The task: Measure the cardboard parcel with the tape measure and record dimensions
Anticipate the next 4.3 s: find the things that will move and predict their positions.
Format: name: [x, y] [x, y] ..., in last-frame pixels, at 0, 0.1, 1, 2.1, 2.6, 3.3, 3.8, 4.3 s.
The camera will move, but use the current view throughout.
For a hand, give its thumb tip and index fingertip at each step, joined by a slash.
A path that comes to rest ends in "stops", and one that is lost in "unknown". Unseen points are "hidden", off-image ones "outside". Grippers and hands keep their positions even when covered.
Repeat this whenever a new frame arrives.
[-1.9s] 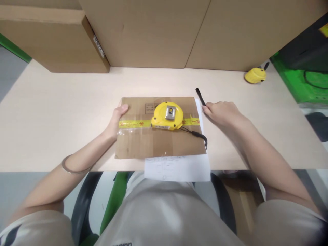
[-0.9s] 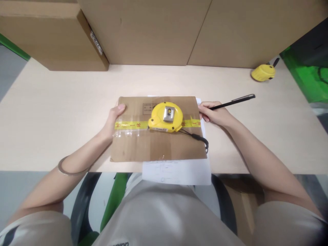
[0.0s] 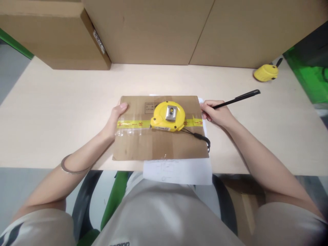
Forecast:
yellow tape measure with black strap: [169, 116] [169, 116] [169, 116] [193, 113] [208, 108] [197, 159] [178, 76] [192, 135]
black pen: [233, 101] [231, 101] [207, 100] [194, 94] stops
right hand: [198, 106]/[203, 114] [197, 106]/[203, 115] [207, 103]/[216, 112] [192, 126]/[176, 107] [201, 123]/[190, 93] [200, 158]/[186, 171] [177, 87]/[168, 83] [200, 129]/[183, 135]

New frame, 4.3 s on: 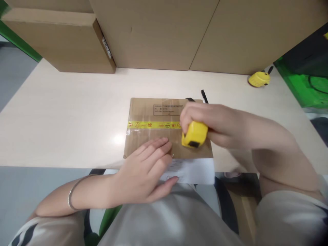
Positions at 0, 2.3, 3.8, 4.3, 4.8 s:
small cardboard parcel with yellow tape: [168, 128] [165, 130] [162, 122] stops
yellow tape measure with black strap: [195, 134] [161, 104] [174, 112] stops
black pen: [204, 98] hidden [216, 95] [235, 103] [227, 107]
left hand: [176, 178]/[174, 160] [144, 151]/[122, 94] [135, 99]/[149, 100] [135, 98]/[149, 98] [137, 99]/[150, 97]
right hand: [204, 127]/[188, 132] [177, 120]/[164, 100] [210, 96]/[212, 108] [199, 114]/[210, 110] [193, 118]/[203, 115]

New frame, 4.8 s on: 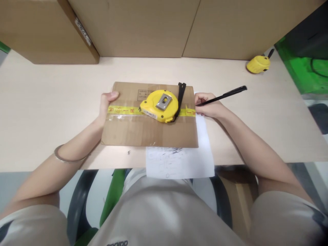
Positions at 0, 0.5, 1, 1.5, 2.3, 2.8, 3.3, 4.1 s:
yellow tape measure with black strap: [160, 106] [160, 106] [160, 106] [160, 106] [132, 93] [196, 103] [223, 107] [150, 99]
black pen: [221, 97] [221, 98] [221, 94] [201, 108] [193, 96] [185, 84] [185, 84] hidden
left hand: [120, 92]/[138, 90] [118, 92]/[137, 88] [118, 92]/[138, 89] [119, 93]/[135, 90] [106, 87]/[127, 93] [126, 107]/[133, 94] [127, 108]/[132, 93] [110, 105]/[117, 83]
right hand: [186, 112]/[196, 107] [184, 111]/[196, 107] [185, 109]/[198, 106] [200, 94]/[206, 99] [131, 105]/[110, 80] [189, 116]/[183, 97] [213, 120]/[213, 102] [158, 106]/[134, 102]

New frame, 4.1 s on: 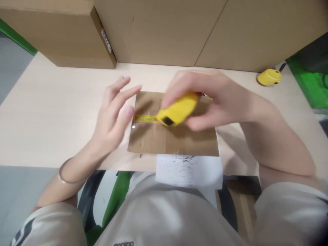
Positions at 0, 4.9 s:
small cardboard parcel with yellow tape: [173, 126] [167, 122]
left hand: [135, 111]/[141, 90] [140, 98]/[150, 96]
right hand: [182, 116]/[163, 111] [208, 89]/[213, 98]

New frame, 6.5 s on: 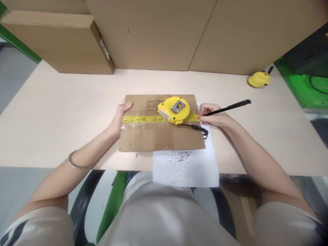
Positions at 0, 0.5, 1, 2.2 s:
yellow tape measure with black strap: [174, 110] [174, 110] [174, 109] [225, 109]
black pen: [226, 109] [202, 107] hidden hidden
left hand: [134, 101]/[140, 100] [132, 102]/[135, 92] [119, 98]/[137, 102] [131, 111]/[136, 103]
right hand: [192, 120]/[202, 117] [198, 113]/[209, 121] [167, 122]/[177, 107] [215, 121]/[217, 100]

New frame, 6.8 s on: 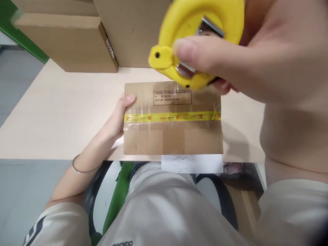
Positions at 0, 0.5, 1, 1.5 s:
small cardboard parcel with yellow tape: [173, 118] [169, 120] [165, 121] [167, 125]

